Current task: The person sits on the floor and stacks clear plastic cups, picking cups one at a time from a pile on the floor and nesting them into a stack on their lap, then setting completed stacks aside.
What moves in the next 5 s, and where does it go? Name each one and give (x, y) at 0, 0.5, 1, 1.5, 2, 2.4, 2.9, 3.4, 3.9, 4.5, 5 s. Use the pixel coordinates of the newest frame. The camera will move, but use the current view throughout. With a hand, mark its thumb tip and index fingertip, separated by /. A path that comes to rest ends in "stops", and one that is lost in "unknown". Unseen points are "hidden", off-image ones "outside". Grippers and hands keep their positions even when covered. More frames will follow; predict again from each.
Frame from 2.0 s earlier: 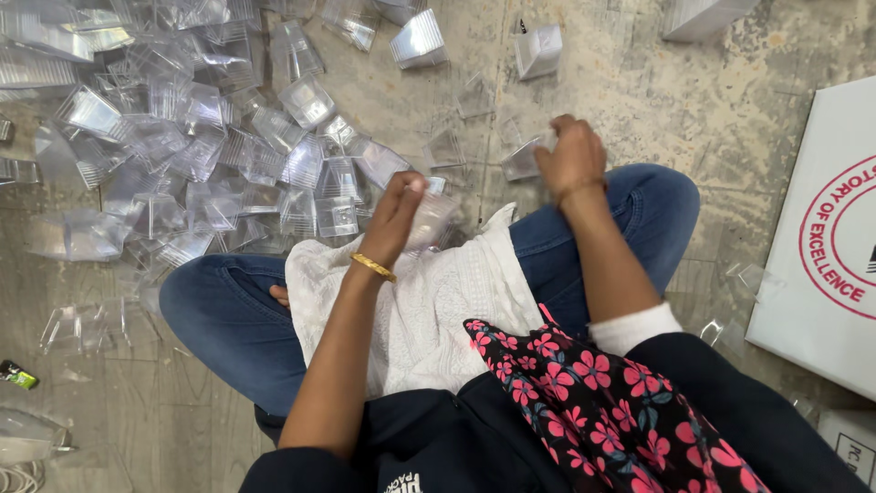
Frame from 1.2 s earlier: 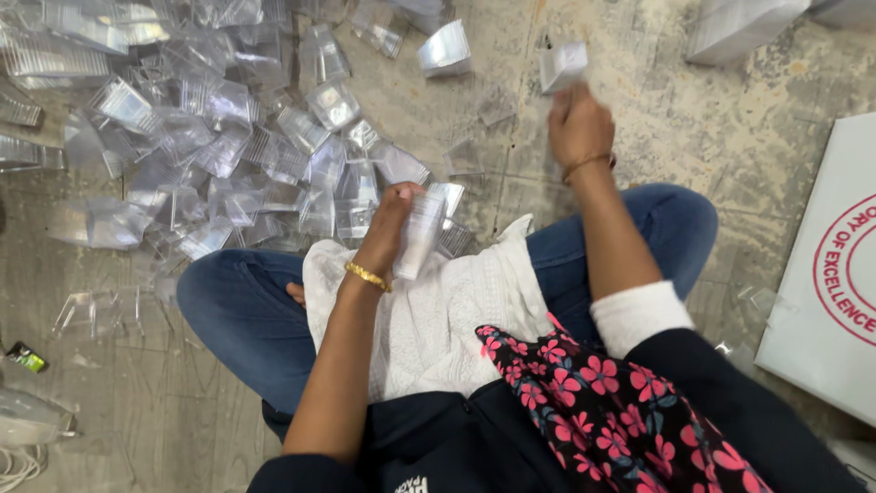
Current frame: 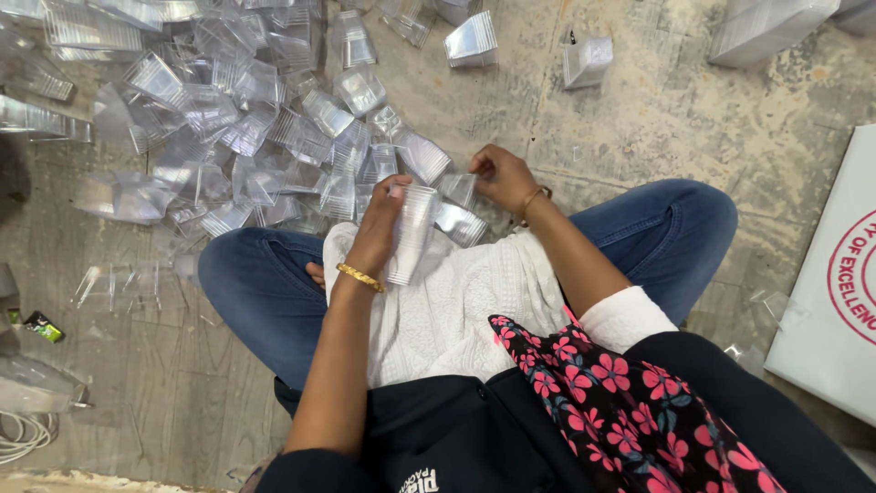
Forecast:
stack of clear plastic cups: (411, 233) (425, 214) (381, 207) (438, 205) (410, 185) (588, 122) (760, 46) (776, 41) stops
clear plastic cup: (457, 188) (465, 157) hidden hidden hidden hidden hidden hidden hidden hidden hidden
short stack of clear cups: (422, 156) (422, 156) (458, 149) (478, 156) hidden hidden hidden hidden hidden hidden hidden
short stack of clear cups: (587, 62) (587, 62) (587, 62) (587, 62) (587, 62) (587, 62) (587, 62) (516, 99) (494, 110) stops
stack of clear plastic cups: hidden hidden hidden hidden hidden hidden hidden hidden (411, 163) (420, 158) (346, 157)
short stack of clear cups: hidden hidden hidden hidden hidden hidden hidden (427, 193) (427, 193) (427, 193) (399, 176)
left hand: (398, 189)/(410, 179) (430, 179)/(435, 149) (373, 157)/(385, 144) (445, 168)/(448, 131) (398, 150)/(448, 150) (422, 141)/(400, 110) (365, 167)/(325, 126) (406, 170)/(396, 137) (394, 173)/(387, 138) (405, 160)/(407, 142) (344, 151)/(335, 131)
right hand: (478, 176)/(478, 164) (474, 150)/(466, 136) (472, 125)/(477, 118) (490, 137)/(479, 140) (480, 190)/(455, 131) (564, 144)/(616, 108) (689, 45)/(728, 33) (535, 111)/(547, 64) (552, 145)/(556, 143) (488, 170)/(507, 161) (411, 147)/(421, 134)

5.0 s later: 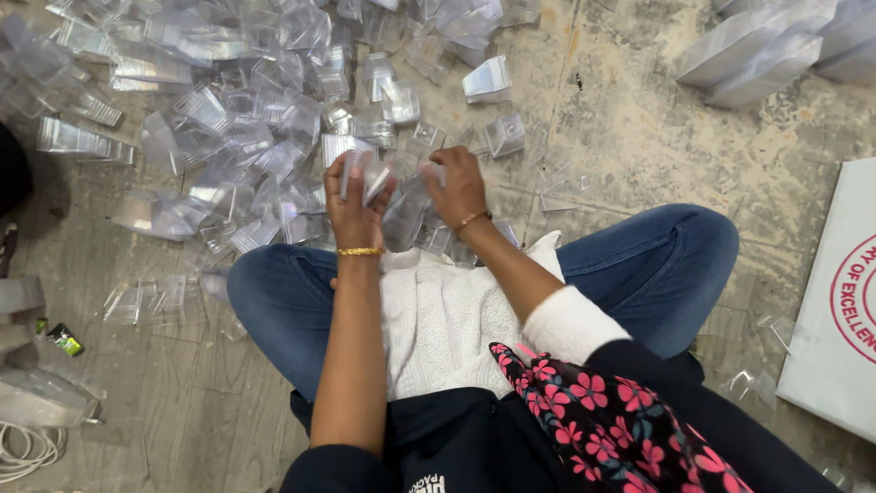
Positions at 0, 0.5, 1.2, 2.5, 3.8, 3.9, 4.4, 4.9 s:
stack of clear plastic cups: (363, 177) (398, 181) (437, 214) (452, 247) (408, 222) (406, 220) (415, 225) (442, 233)
short stack of clear cups: (418, 192) (500, 166) hidden hidden hidden hidden hidden hidden
clear plastic cup: hidden hidden hidden hidden (460, 221) (453, 221) (472, 184) hidden
left hand: (362, 169)/(353, 152) (394, 174)/(383, 153) (417, 192)/(433, 177) (453, 223)/(461, 208) (393, 182)/(405, 175) (392, 181)/(403, 174) (415, 190)/(419, 178) (442, 199)/(458, 183)
right hand: (424, 170)/(433, 158) (527, 156)/(523, 156) (476, 180)/(469, 172) (480, 211)/(475, 208) (474, 218)/(475, 210) (453, 224)/(454, 216) (488, 182)/(482, 175) (503, 184)/(496, 178)

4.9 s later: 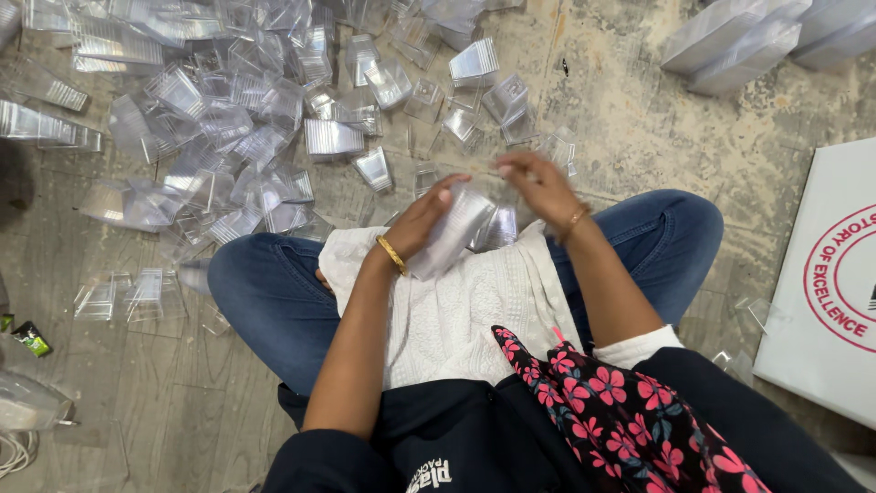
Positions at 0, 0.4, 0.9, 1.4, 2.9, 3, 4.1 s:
stack of clear plastic cups: (449, 230) (438, 220) (446, 220) (604, 116) (732, 65) stops
clear plastic cup: hidden (531, 197) (468, 180) hidden hidden hidden hidden
left hand: (447, 193)/(464, 176) (416, 174)/(443, 172) (421, 178)/(443, 174) (394, 173)/(406, 166) (426, 194)/(411, 168) (431, 196)/(416, 169) (411, 175)/(407, 167)
right hand: (509, 177)/(502, 171) (537, 183)/(533, 177) (489, 189)/(471, 165) (577, 139)/(614, 117) (476, 182)/(474, 167) (458, 204)/(452, 188) (576, 168)/(579, 137)

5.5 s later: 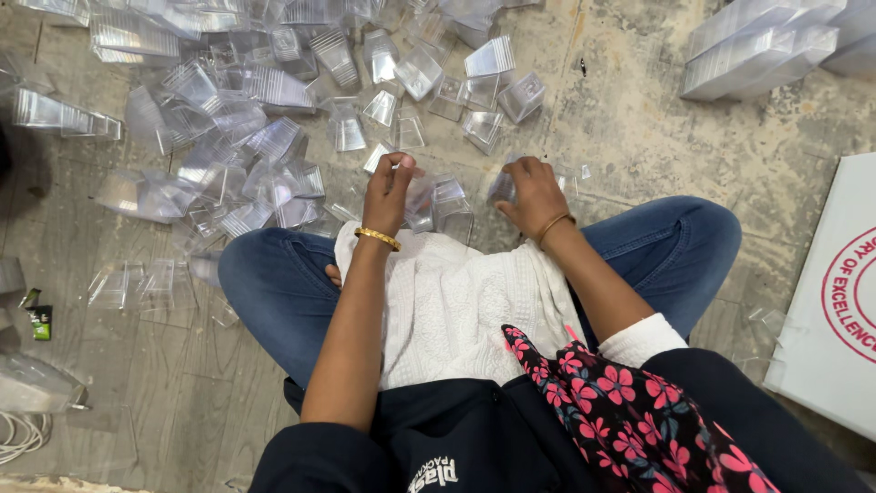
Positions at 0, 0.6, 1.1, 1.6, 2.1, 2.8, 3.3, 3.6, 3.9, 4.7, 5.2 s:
stack of clear plastic cups: (416, 194) (415, 197) (442, 218) (396, 181) (444, 225) (347, 173) (409, 204) (424, 220) (427, 220) (440, 213) (441, 216)
short stack of clear cups: (504, 188) (523, 190) hidden hidden hidden hidden hidden hidden hidden hidden hidden
short stack of clear cups: hidden hidden (393, 168) (393, 168) (393, 168) (430, 154) (480, 152) stops
left hand: (408, 159)/(413, 161) (407, 162)/(410, 163) (440, 193)/(448, 179) (366, 152)/(381, 147) (448, 201)/(457, 176) (299, 171)/(313, 142) (386, 157)/(404, 162) (421, 177)/(425, 184) (433, 187)/(434, 174) (446, 196)/(452, 169) (449, 200)/(450, 168)
right hand: (503, 202)/(505, 171) (540, 176)/(536, 170) (510, 198)/(512, 177) (515, 173)/(511, 163) (497, 189)/(490, 189) (409, 228)/(392, 186) (485, 197)/(481, 174) (478, 200)/(484, 177) (485, 186)/(489, 166) (475, 198)/(470, 195) (476, 196)/(477, 192)

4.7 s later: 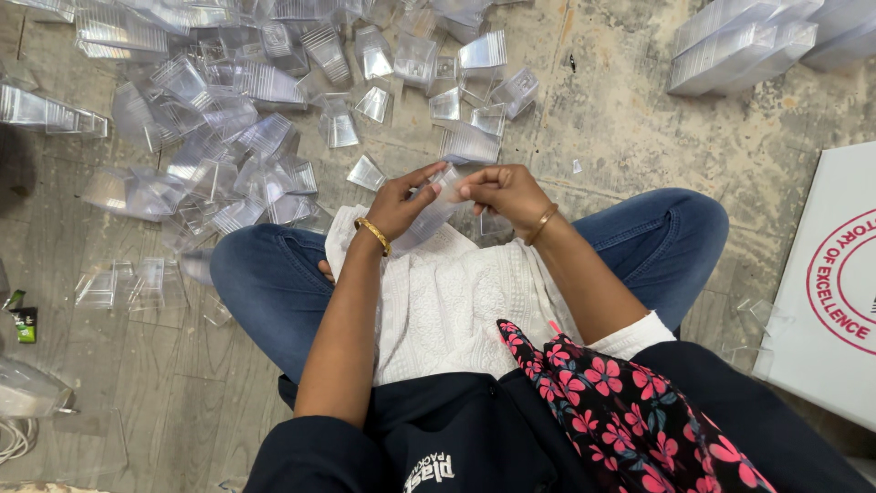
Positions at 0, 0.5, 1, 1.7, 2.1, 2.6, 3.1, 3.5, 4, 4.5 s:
stack of clear plastic cups: (433, 208) (433, 211) (436, 206) (438, 206) (440, 207) (438, 202) (421, 186) (429, 202) (450, 223) (421, 203)
clear plastic cup: hidden hidden hidden hidden (470, 205) (585, 143) hidden hidden hidden hidden
left hand: (438, 191)/(443, 164) (441, 194)/(442, 163) (444, 196)/(440, 161) (450, 200)/(449, 163) (453, 212)/(457, 165) (447, 207)/(450, 166) (419, 171)/(413, 144) (432, 186)/(431, 159) (450, 211)/(462, 184) (410, 178)/(419, 155)
right hand: (467, 192)/(462, 189) (468, 190)/(469, 187) (472, 187)/(464, 188) (482, 190)/(478, 187) (483, 204)/(471, 200) (613, 136)/(606, 135) (756, 191)/(759, 186) (520, 187)/(524, 175) (516, 180)/(511, 180) (463, 177)/(457, 146)

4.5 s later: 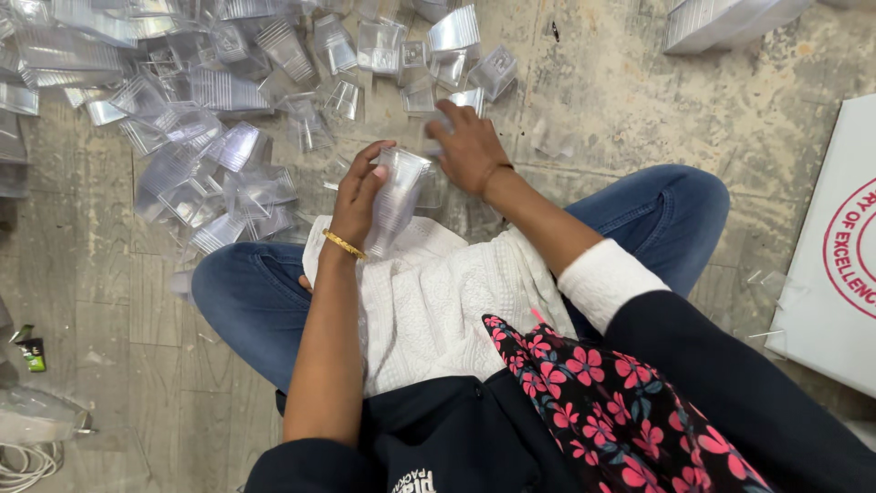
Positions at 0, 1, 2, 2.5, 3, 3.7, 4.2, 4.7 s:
stack of clear plastic cups: (393, 200) (412, 222) (498, 149) outside outside stops
short stack of clear cups: (441, 133) (465, 168) hidden hidden hidden hidden hidden hidden
left hand: (385, 172)/(393, 145) (419, 188)/(427, 166) (409, 156)/(431, 140) (381, 241)/(383, 221) (379, 245)/(382, 228) outside outside outside
right hand: (445, 162)/(434, 131) (486, 179)/(485, 168) (517, 166)/(528, 112) outside/(728, 43) outside outside unknown

